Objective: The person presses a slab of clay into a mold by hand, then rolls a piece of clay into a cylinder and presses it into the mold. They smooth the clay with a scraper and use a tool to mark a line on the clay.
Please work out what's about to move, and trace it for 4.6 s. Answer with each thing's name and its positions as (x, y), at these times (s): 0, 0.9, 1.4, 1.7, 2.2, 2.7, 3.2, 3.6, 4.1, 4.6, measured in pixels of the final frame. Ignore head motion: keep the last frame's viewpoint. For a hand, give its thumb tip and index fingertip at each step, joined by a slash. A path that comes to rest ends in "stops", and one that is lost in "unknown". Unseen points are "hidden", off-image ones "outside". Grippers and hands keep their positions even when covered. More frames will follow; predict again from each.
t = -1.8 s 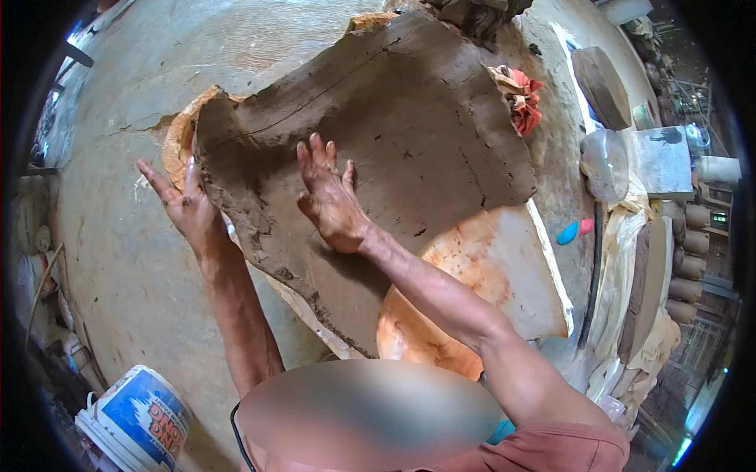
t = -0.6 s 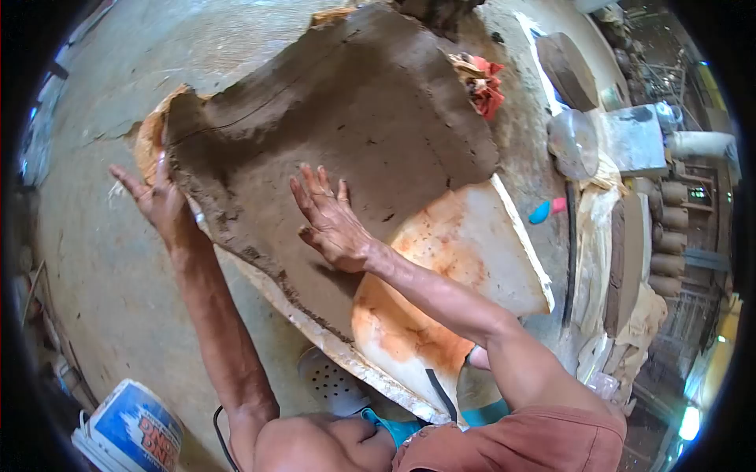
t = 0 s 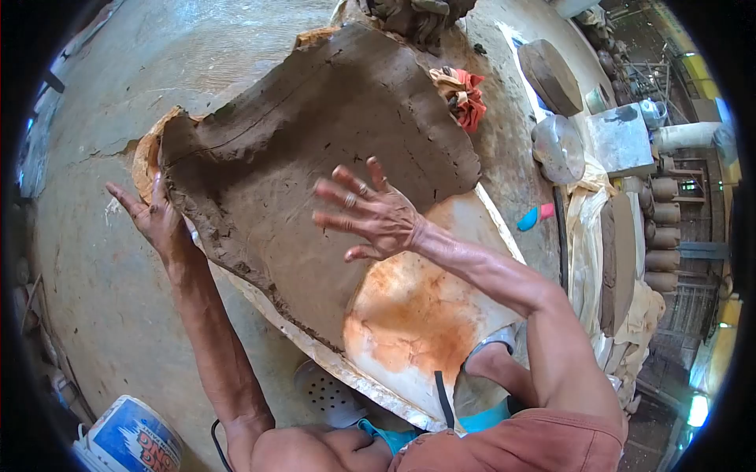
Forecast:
white and orange plaster mold: (354, 250) (357, 243) (356, 246) (358, 246) (365, 245) (374, 246) stops
left hand: (156, 167)/(119, 173) (154, 176)/(115, 177) (155, 180)/(111, 182) (163, 175)/(118, 183) (154, 177)/(126, 174) (64, 197)/(57, 159) unknown
right hand: (350, 228)/(328, 179) (350, 154)/(340, 109) (337, 212)/(328, 163) (367, 180)/(353, 150) (423, 265)/(425, 225) (405, 282)/(398, 249) (584, 289)/(558, 202) (522, 338)/(483, 272) (467, 328)/(454, 288) (468, 251)/(426, 217)

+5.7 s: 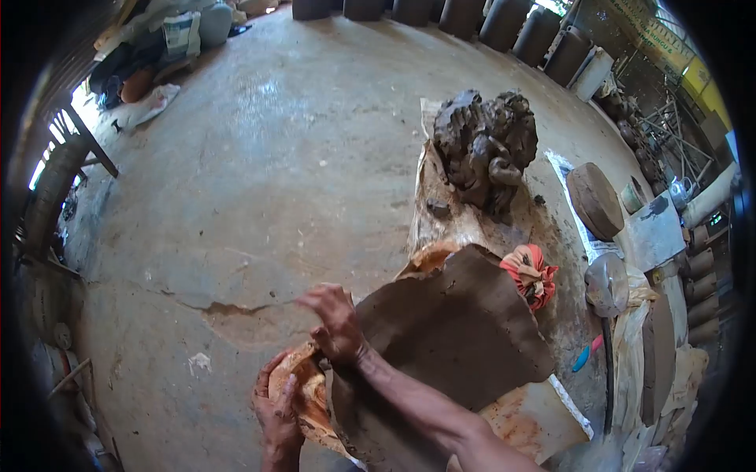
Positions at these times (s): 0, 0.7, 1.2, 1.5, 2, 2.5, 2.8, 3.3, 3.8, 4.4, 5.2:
white and orange plaster mold: (446, 383) (436, 406) (436, 405) (439, 403) (433, 403) (426, 404) (427, 403) (430, 402) (434, 402) (440, 404) (455, 388)
large brown clay slab: (437, 354) (425, 374) (427, 373) (424, 373) (425, 368) (421, 365) (420, 366) (420, 366) (425, 367) (436, 356) (439, 344)
right hand: (307, 328)/(295, 294) (317, 326)/(323, 290) (346, 284)/(359, 272) (354, 262)/(364, 244) (336, 360)/(359, 357) (317, 318)/(316, 293) (359, 290)/(325, 282) (319, 357)/(362, 356) (323, 352)/(368, 356) (352, 327)/(388, 311) (386, 302)/(395, 236)

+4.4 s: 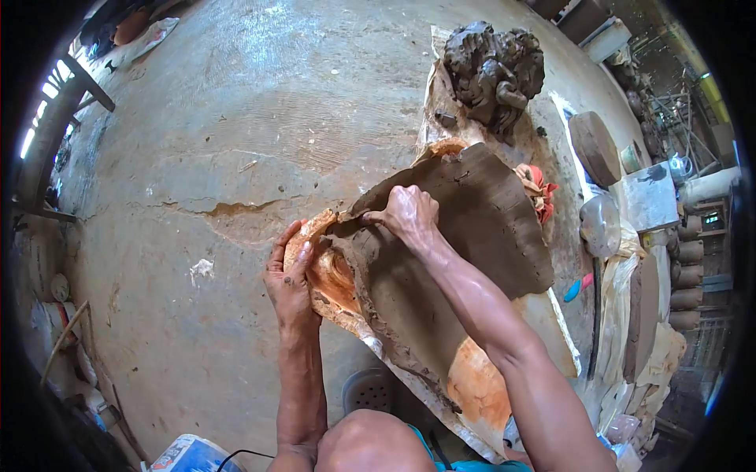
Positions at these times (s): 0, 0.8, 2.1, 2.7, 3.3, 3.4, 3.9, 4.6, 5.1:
white and orange plaster mold: (443, 309) (456, 292) (462, 303) (462, 303) (461, 302) (457, 302) (453, 306) (444, 309) (441, 311)
right hand: (364, 214)/(399, 201) (398, 193)/(410, 128) (431, 166)/(443, 140) (412, 192)/(397, 170) (410, 206)/(398, 183) (372, 200)/(355, 175) (384, 214)/(362, 194) (338, 185)/(337, 156) (354, 182)/(354, 165)

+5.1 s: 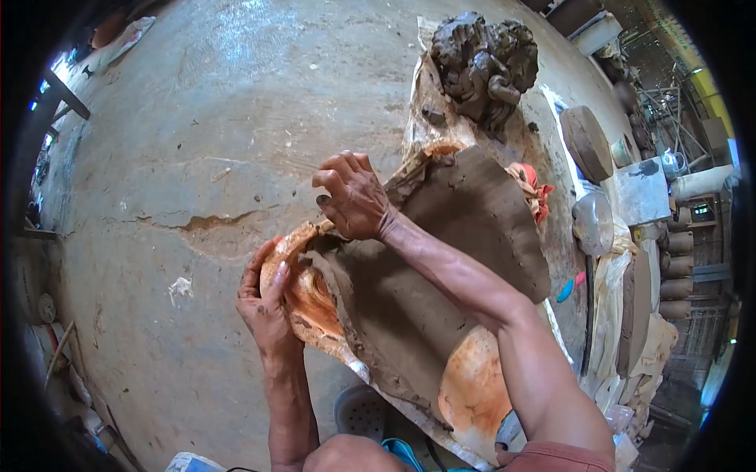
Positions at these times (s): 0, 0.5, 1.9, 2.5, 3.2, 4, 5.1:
white and orange plaster mold: (431, 319) (433, 314) (449, 337) (470, 343) stops
large brown clay slab: (431, 269) (428, 268) (408, 272) (443, 286) stops
blue plastic scraper: (566, 290) (566, 290) (564, 290) (604, 254) (302, 246) (385, 330) (409, 361)
hand-sized piece of clay: hidden hidden hidden hidden (338, 310) (356, 336) (371, 362)
left hand: (285, 265)/(274, 242) (283, 260)/(273, 238) (253, 249)/(246, 227) (360, 288)/(297, 260) (344, 302)/(313, 282) (346, 311)/(328, 280) (358, 329)/(335, 311)
right hand: (334, 191)/(334, 172) (352, 184)/(345, 178) (564, 291)/(569, 288) (599, 256)/(600, 249) (324, 248)/(308, 233) (401, 333)/(386, 323) (420, 363)/(406, 353)

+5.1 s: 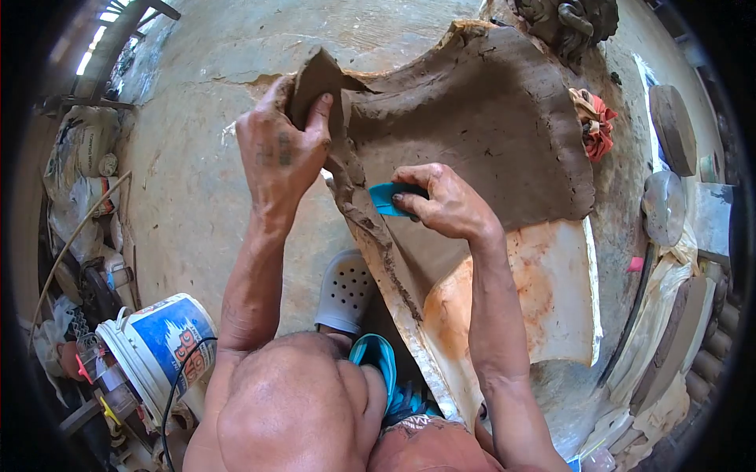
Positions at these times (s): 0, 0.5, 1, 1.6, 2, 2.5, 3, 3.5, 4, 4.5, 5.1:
blue plastic scraper: (396, 198) (443, 341) (484, 277) stops
hand-sized piece of clay: (337, 147) (312, 159) (595, 113) (546, 181) (464, 147) (390, 119) (390, 118) (486, 302) (583, 320) (454, 114) (510, 155)
left hand: (326, 95)/(313, 77) (281, 89)/(260, 61) unknown
right hand: (403, 198)/(396, 189) (463, 332)/(459, 331) (452, 249)/(531, 168) (589, 347)/(673, 199) (425, 191)/(487, 143) (402, 174)/(425, 161) (488, 177)/(531, 151) (584, 383)/(681, 113) unknown

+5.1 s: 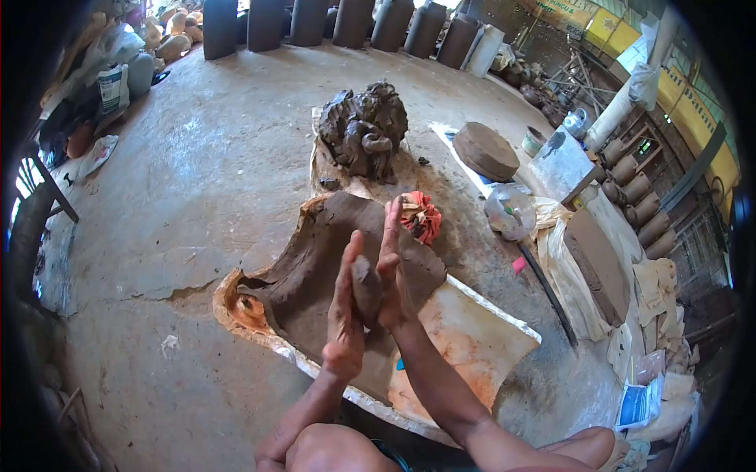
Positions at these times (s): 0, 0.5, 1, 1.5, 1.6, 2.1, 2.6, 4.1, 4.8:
hand-sized piece of clay: (366, 289) (334, 291) (253, 277) (242, 304) (243, 305) (241, 309) (242, 308) (247, 313) (250, 315)
left hand: (312, 355)/(344, 241) (295, 268)/(265, 216) (265, 338)/(216, 333) (277, 309)/(213, 324) (272, 311)/(210, 324) (256, 304)/(216, 306) (244, 303)/(211, 291) (229, 287)/(225, 285) (229, 275)/(232, 281)
right hand: (382, 265)/(404, 203) (317, 322)/(335, 273) (256, 285)/(242, 254) (245, 306)/(224, 285) (245, 304)/(225, 283) (232, 308)/(212, 294) (221, 293)/(221, 277) (295, 270)/(302, 274) (251, 270)/(256, 274)

